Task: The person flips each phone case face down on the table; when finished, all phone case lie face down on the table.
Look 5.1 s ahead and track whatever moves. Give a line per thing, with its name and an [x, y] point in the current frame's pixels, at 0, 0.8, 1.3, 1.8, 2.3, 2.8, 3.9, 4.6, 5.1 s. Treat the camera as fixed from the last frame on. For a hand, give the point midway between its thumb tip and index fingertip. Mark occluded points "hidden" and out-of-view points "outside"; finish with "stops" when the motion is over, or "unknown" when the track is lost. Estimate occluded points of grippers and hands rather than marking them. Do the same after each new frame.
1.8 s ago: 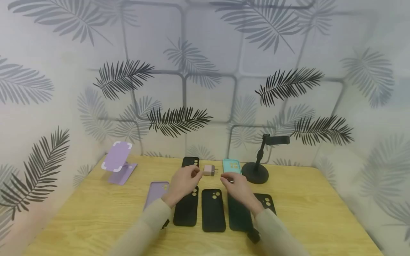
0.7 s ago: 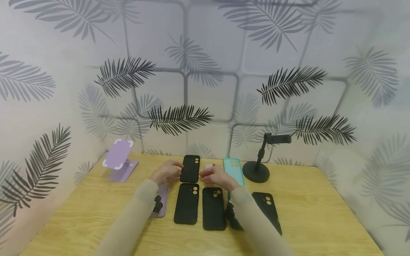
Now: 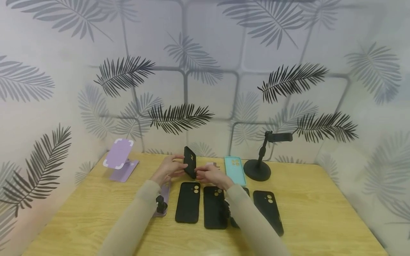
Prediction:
left hand: [189, 158] [194, 159] [195, 163] [190, 165] [189, 164] [193, 159] [220, 166] [224, 169] [226, 167]
right hand: [198, 167] [196, 163] [201, 161] [202, 169] [202, 169] [209, 165] [239, 173] [245, 175] [242, 174]

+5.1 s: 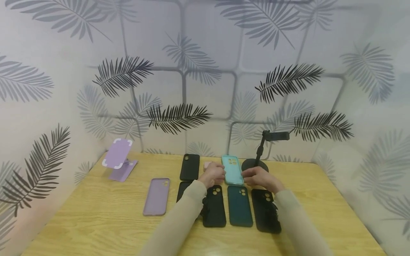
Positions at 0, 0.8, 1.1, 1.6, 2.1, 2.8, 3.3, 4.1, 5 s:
left hand: [225, 166] [229, 162] [232, 164] [232, 168] [229, 169] [227, 170] [221, 165] [195, 170] [156, 184]
right hand: [240, 173] [233, 166] [233, 164] [238, 163] [241, 169] [240, 173] [237, 168] [211, 183] [173, 197]

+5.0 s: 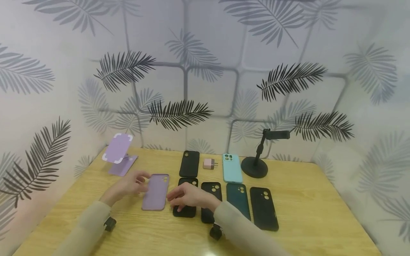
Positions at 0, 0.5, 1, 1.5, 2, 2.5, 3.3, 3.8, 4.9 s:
black phone case: [185, 203] [185, 203] [185, 203] [185, 203] [185, 203] [185, 203] [185, 203] [185, 203] [184, 191]
left hand: [156, 180] [153, 181] [155, 171] [163, 173] [163, 180] [159, 183] [171, 177] [181, 183] [186, 174]
right hand: [172, 194] [168, 196] [162, 192] [159, 185] [162, 184] [168, 193] [188, 187] [196, 189] [187, 182]

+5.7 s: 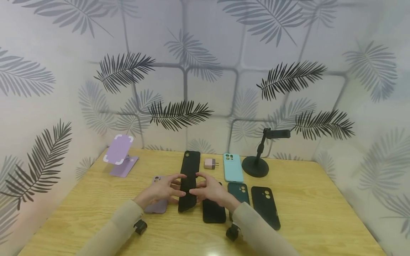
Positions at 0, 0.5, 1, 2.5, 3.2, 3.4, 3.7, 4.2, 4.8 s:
black phone case: [214, 206] [214, 206] [214, 206] [214, 206] [214, 206] [214, 200] [212, 196] stops
left hand: [188, 180] [186, 180] [185, 180] [202, 182] [208, 184] [206, 178] [207, 177] [211, 179] [213, 183]
right hand: [195, 178] [198, 185] [198, 186] [222, 181] [224, 188] [222, 187] [220, 185] [215, 180] [213, 182]

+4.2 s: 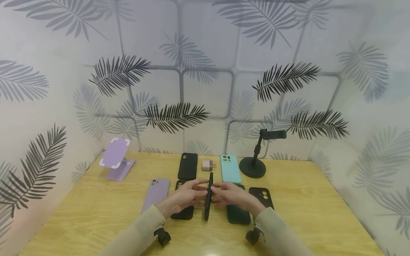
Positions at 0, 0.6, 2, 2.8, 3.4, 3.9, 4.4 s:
dark teal phone case: [238, 207] [238, 207] [238, 207] [238, 207] [238, 207] [238, 202] [233, 200]
left hand: [209, 181] [211, 185] [206, 185] [225, 188] [230, 188] [229, 184] [230, 183]
right hand: [212, 182] [211, 183] [222, 188] [246, 189] [244, 190] [242, 191] [235, 187]

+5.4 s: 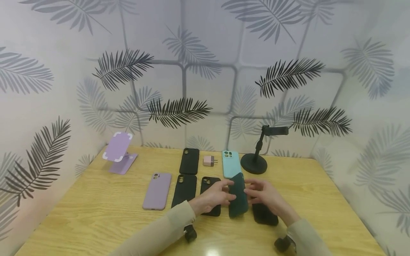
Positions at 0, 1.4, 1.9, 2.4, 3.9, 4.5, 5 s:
black phone case: [264, 207] [264, 207] [264, 207] [264, 207] [261, 195] [264, 194] [266, 197]
left hand: [234, 185] [236, 182] [241, 183] [251, 187] [257, 183] [258, 189] [254, 190]
right hand: [241, 180] [260, 188] [265, 193] [266, 195] [258, 181] [264, 179] [268, 187]

